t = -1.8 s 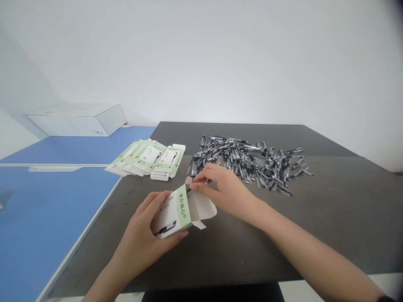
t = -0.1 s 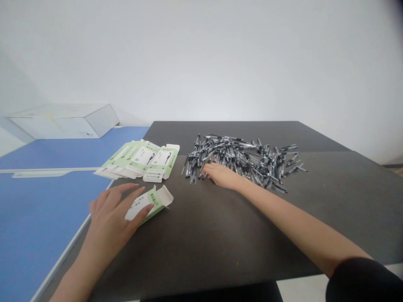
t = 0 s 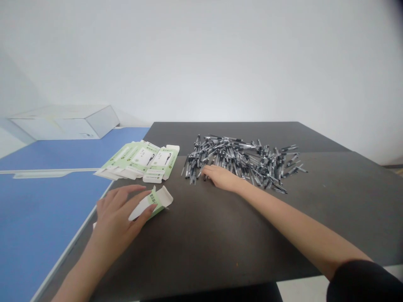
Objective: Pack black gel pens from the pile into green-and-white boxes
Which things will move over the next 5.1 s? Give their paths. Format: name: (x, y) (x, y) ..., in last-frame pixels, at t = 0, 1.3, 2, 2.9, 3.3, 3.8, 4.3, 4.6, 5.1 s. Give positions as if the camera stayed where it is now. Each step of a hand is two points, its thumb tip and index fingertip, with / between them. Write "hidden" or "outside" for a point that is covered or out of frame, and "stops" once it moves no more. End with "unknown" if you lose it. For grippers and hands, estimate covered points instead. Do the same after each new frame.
clear gel pen with black grip: (202, 171) (207, 188) (190, 189) (185, 183) (190, 185) (203, 189) (206, 193) stops
left hand: (149, 203)/(150, 194) (209, 188)/(215, 195) (191, 181)/(195, 191) (187, 178)/(190, 189) (192, 181)/(194, 193) (206, 190)/(207, 201) (208, 193)/(208, 205) (209, 195)/(209, 207) (210, 196)/(211, 207)
right hand: (209, 175)/(203, 177) (210, 206)/(213, 212) (218, 170)/(212, 171) (197, 180)/(198, 172) (199, 177)/(201, 173) (225, 152)/(228, 164) (221, 159)/(222, 169) (216, 160)/(220, 172) (219, 161)/(222, 172)

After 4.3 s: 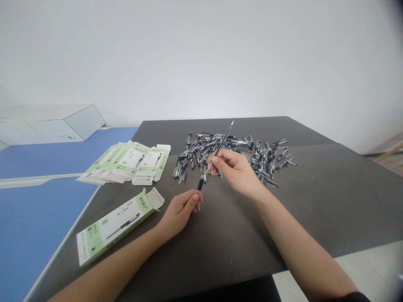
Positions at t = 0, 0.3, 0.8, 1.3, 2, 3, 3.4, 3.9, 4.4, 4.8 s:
clear gel pen with black grip: (198, 193) (199, 194) (200, 195) (201, 198) (200, 199) (200, 196) (196, 192) (177, 182) stops
thin black ink refill: (221, 145) (217, 146) (218, 146) (221, 149) (226, 149) (212, 165) (198, 187) hidden hidden hidden
left hand: (200, 194)/(201, 206) (201, 195)/(202, 207) (202, 196)/(204, 208) (203, 198)/(205, 210) (202, 198)/(204, 208) (200, 197)/(205, 206) (198, 193)/(203, 201) (181, 179)/(185, 187) (178, 178)/(183, 187) (178, 176)/(182, 187)
right hand: (210, 158)/(212, 168) (205, 160)/(210, 172) (208, 161)/(213, 172) (211, 164)/(213, 174) (214, 169)/(212, 175) (208, 179)/(207, 188) (210, 173)/(201, 169) (209, 172)/(201, 173) (199, 160)/(195, 161) (193, 159)/(191, 161)

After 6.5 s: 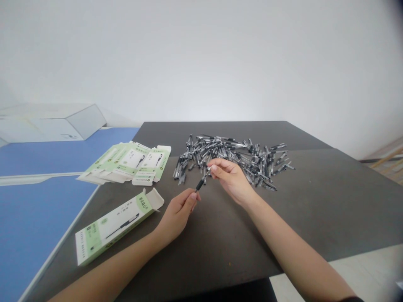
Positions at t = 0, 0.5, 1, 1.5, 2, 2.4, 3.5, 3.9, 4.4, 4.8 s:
clear gel pen with black grip: (195, 192) (195, 191) (196, 192) (195, 191) (195, 191) (193, 194) (194, 199) (196, 199) (194, 194) (184, 186)
small silver pen tip: (209, 169) (208, 172) (207, 173) (205, 177) (206, 177) (205, 180) (206, 181) (207, 180) (205, 180) (191, 169)
left hand: (196, 193)/(199, 204) (197, 192)/(199, 203) (198, 193)/(199, 203) (197, 193)/(200, 201) (198, 191)/(195, 196) (196, 189)/(194, 192) (196, 187)/(200, 201) (197, 190)/(203, 200) (196, 193)/(197, 201) (188, 183)/(191, 188)
right hand: (209, 167)/(207, 167) (209, 169)/(207, 169) (208, 170)/(206, 171) (207, 174)/(205, 174) (205, 175)/(204, 176) (204, 176)/(202, 179) (204, 177)/(203, 180) (204, 177)/(201, 180) (203, 177)/(201, 180) (228, 166)/(227, 154)

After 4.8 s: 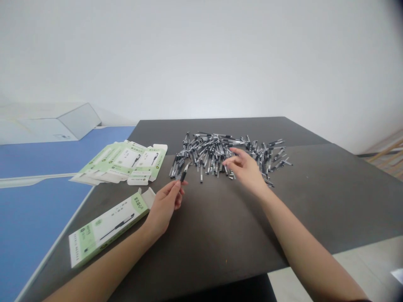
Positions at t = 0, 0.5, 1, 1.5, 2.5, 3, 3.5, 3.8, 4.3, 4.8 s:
open green-and-white pen box: (110, 227) (110, 227) (110, 227) (110, 227) (110, 227) (110, 227) (110, 227) (110, 227) (126, 221) (121, 233)
clear gel pen with black grip: (180, 185) (178, 185) (174, 183) (174, 183) (184, 186) (183, 188) (193, 179) (202, 174) (190, 174) (158, 222)
clear pen cap: hidden hidden hidden (185, 164) (194, 168) (195, 170) (209, 168) (221, 161) (214, 158) (180, 210)
left hand: (183, 182)/(187, 187) (182, 183)/(183, 188) (177, 180)/(179, 186) (177, 181)/(179, 187) (186, 186)/(189, 193) (185, 188)/(190, 193) (182, 187)/(185, 177) (149, 195)/(141, 175) (138, 228)/(131, 200) (137, 236)/(126, 203)
right hand: (225, 163)/(223, 152) (214, 172)/(206, 169) (199, 160)/(193, 161) (189, 168)/(185, 170) (191, 166)/(192, 163) (191, 172)/(193, 170) (204, 165)/(205, 165) (219, 160)/(219, 160) (213, 160)/(214, 152) (184, 216)/(171, 212)

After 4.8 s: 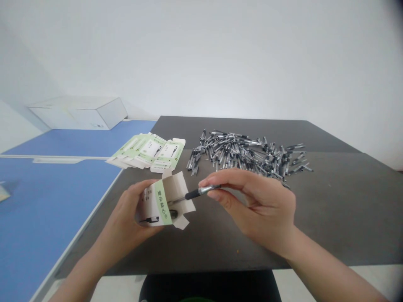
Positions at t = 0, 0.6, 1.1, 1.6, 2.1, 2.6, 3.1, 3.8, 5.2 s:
open green-and-white pen box: (154, 204) (154, 204) (161, 210) (160, 217) (157, 233) (141, 208) (142, 203) (137, 205) (137, 205)
clear gel pen with black grip: (191, 195) (174, 209) hidden hidden hidden hidden hidden hidden hidden
clear gel pen with black grip: hidden hidden hidden hidden hidden (217, 166) (215, 166) (205, 189) (186, 180)
left hand: (160, 214)/(155, 184) (162, 214)/(155, 183) (164, 214)/(163, 184) (169, 222)/(165, 192) (163, 236)/(150, 200) (150, 212)/(151, 190) (152, 207)/(149, 181) (210, 178)/(211, 190) (194, 172)/(195, 178)
right hand: (212, 195)/(204, 187) (214, 193)/(197, 194) (192, 224)/(188, 229) (195, 228)/(184, 229) (204, 244)/(180, 247) (252, 172)/(243, 174) (212, 168)/(217, 171) (211, 199)/(215, 204) (206, 170)/(207, 170)

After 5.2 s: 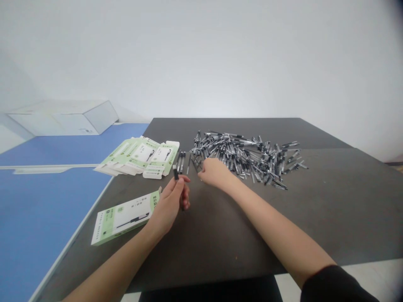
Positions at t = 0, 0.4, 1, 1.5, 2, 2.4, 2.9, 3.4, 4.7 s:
clear gel pen with black grip: (179, 187) (192, 194) (191, 194) (190, 193) (185, 189) (181, 188) (179, 186) (181, 187) (186, 190)
thin black ink refill: (199, 169) (220, 144) (216, 147) (197, 168) (186, 182) hidden hidden hidden hidden
left hand: (188, 177)/(190, 183) (199, 191)/(203, 196) (199, 192)/(202, 198) (199, 190)/(203, 196) (192, 187)/(196, 192) (190, 185)/(193, 191) (187, 185)/(191, 192) (188, 187)/(191, 193) (194, 189)/(197, 198)
right hand: (202, 173)/(202, 173) (206, 163)/(207, 166) (204, 170)/(202, 174) (200, 180)/(192, 174) (214, 171)/(206, 173) (220, 161)/(212, 162) (212, 159)/(209, 161) (213, 163)/(210, 164) (212, 163)/(208, 162)

